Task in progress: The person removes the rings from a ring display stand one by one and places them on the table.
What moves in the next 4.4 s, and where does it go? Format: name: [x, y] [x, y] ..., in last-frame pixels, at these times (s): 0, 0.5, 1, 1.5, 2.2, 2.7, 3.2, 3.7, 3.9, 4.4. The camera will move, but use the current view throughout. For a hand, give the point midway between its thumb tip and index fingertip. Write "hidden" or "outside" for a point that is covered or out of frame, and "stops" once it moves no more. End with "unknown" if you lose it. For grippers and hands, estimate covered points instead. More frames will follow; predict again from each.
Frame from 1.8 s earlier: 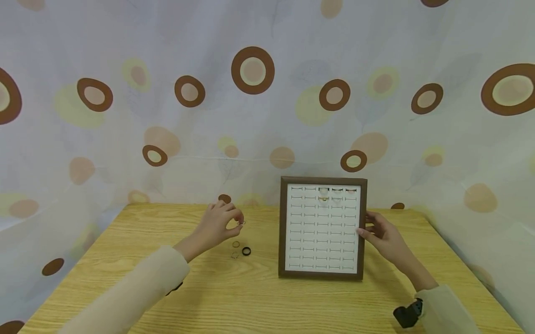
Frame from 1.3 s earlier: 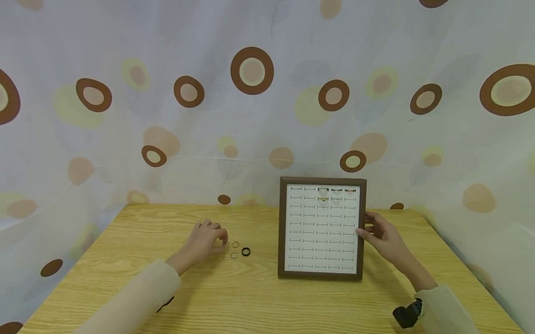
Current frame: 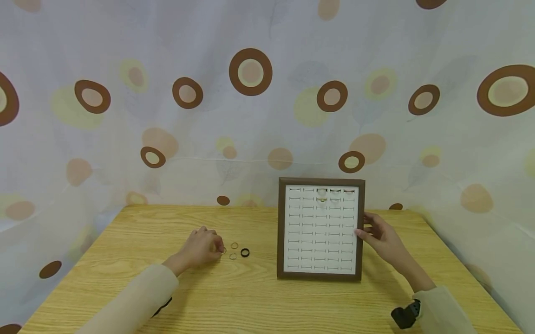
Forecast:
left hand: [230, 251] [240, 241] [265, 226] [290, 216] [317, 208] [325, 201] stops

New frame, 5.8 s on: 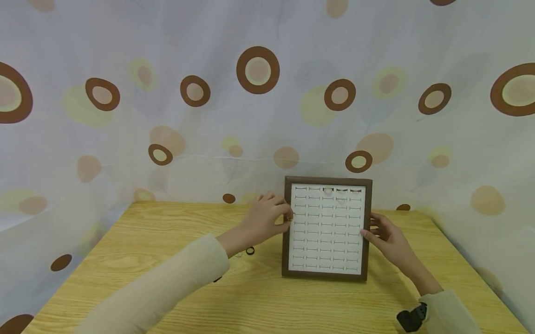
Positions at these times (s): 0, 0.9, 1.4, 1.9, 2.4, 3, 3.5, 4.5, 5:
gold ring: [291, 219] hidden hidden hidden hidden [248, 261] [248, 261] hidden hidden
left hand: [296, 219] [256, 256] [255, 260] [255, 260] [270, 246] [294, 228] [311, 211] [329, 190] [331, 189]

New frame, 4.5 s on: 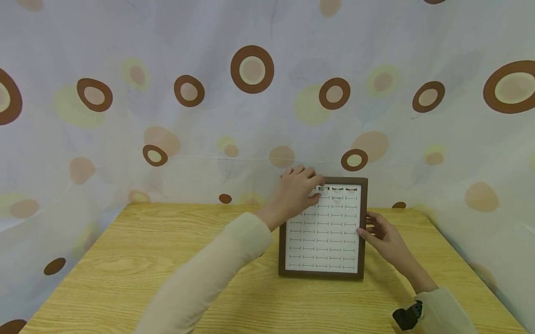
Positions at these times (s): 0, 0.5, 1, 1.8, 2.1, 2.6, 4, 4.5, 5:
silver ring: [324, 189] [323, 189] [323, 189] [323, 189] [323, 189] [323, 189] [321, 190] [302, 201] [261, 226]
left hand: [325, 189] [327, 188] [327, 188] [327, 188] [326, 188] [326, 188] [324, 189] [305, 201] [267, 226]

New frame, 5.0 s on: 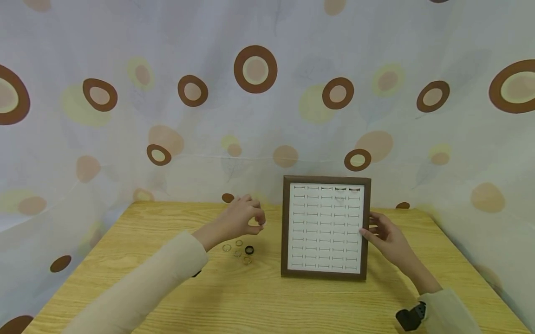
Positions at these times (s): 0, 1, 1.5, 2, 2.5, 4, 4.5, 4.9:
silver ring: [263, 225] [229, 258] stops
left hand: [270, 225] [235, 257] [234, 258] [238, 254] [258, 242] [335, 202] [341, 197] [342, 196]

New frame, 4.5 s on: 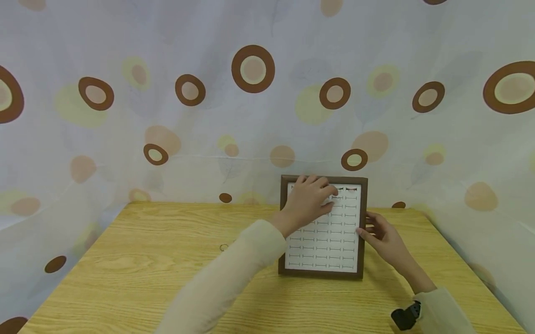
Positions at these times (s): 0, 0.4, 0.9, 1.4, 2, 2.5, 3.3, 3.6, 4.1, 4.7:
thin silver ring: [336, 199] [335, 198] [336, 198] [337, 197] [334, 196] [308, 201] [241, 228] [228, 235] [225, 237] [225, 238]
left hand: [338, 196] [339, 196] [339, 195] [339, 195] [337, 195] [312, 199] [248, 226] [235, 233] [231, 235] [232, 237]

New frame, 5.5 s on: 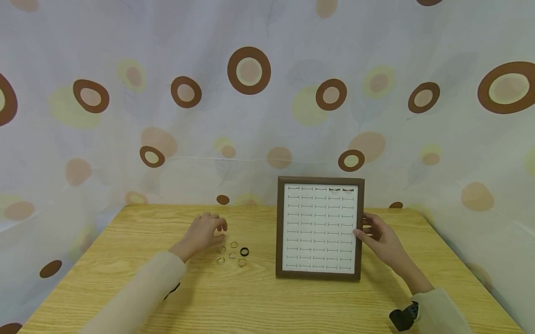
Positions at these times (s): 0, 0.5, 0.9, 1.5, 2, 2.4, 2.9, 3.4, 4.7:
left hand: [234, 232] [254, 219] [275, 211] [307, 211] [327, 201] [333, 191] [335, 190] stops

